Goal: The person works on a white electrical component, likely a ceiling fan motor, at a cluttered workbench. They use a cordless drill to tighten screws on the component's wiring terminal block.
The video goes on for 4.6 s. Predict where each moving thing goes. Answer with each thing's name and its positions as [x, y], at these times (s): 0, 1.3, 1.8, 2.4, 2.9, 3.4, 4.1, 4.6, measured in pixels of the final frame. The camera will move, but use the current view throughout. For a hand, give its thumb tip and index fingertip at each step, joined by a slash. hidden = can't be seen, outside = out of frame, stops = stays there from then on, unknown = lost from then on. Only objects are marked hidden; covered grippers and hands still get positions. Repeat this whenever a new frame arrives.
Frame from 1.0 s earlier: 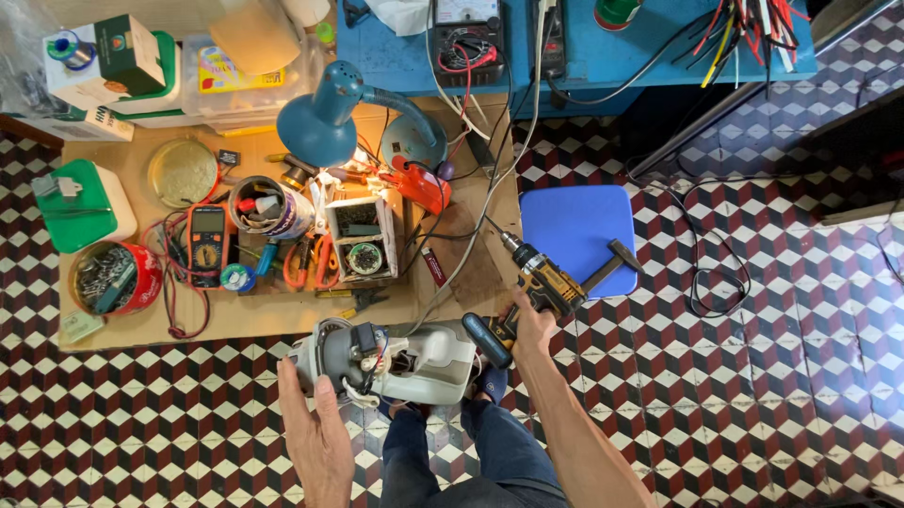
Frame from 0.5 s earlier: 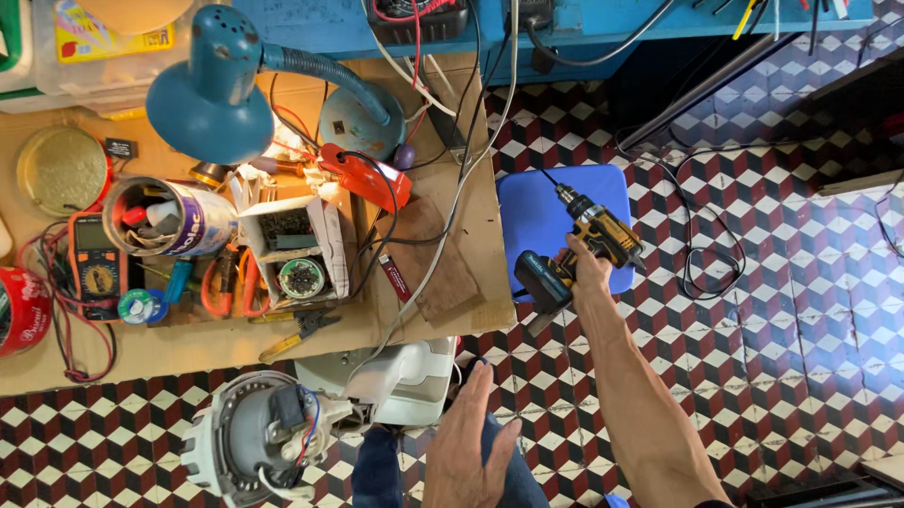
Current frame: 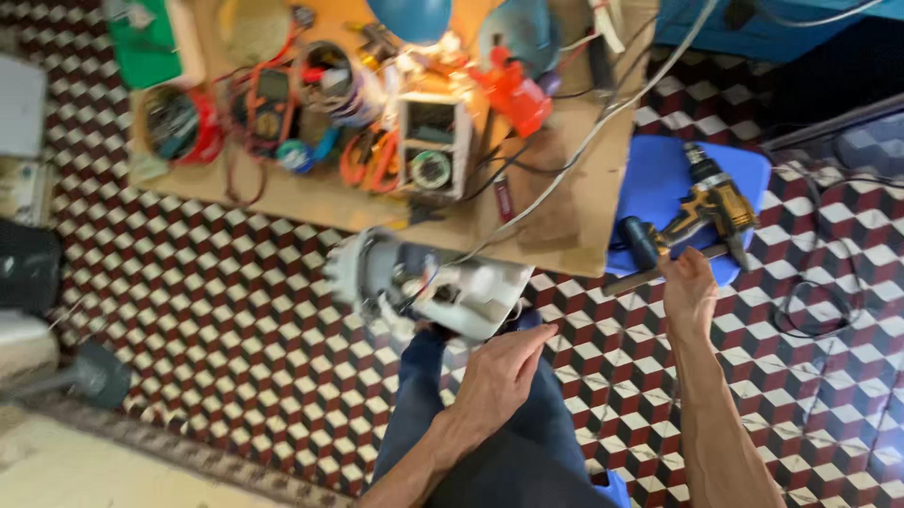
left hand: [537, 353]/[543, 323] [316, 263]/[326, 273] [300, 287]/[329, 283] [291, 317]/[286, 283] [285, 327]/[288, 291] [287, 334]/[294, 297] [281, 278]/[298, 262] [311, 249]/[331, 241]
right hand: [651, 259]/[665, 248] [468, 345]/[468, 342] [442, 372]/[453, 361] [389, 327]/[395, 305] [408, 301]/[420, 284] [406, 306]/[416, 288] [384, 401]/[409, 394] [335, 357]/[360, 360]

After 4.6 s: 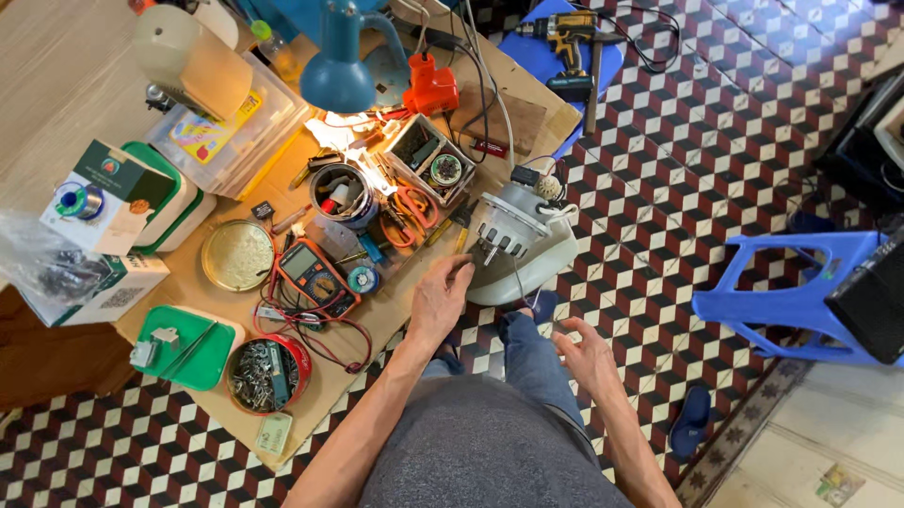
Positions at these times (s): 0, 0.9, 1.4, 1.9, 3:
left hand: [467, 269]/[466, 258] [487, 265]/[481, 260] [485, 269]/[479, 263] [485, 269]/[478, 262] [467, 227]/[473, 220]
right hand: [556, 335]/[564, 324] [545, 377]/[553, 372] [546, 377]/[555, 373] [549, 380]/[558, 377] [561, 303]/[559, 289]

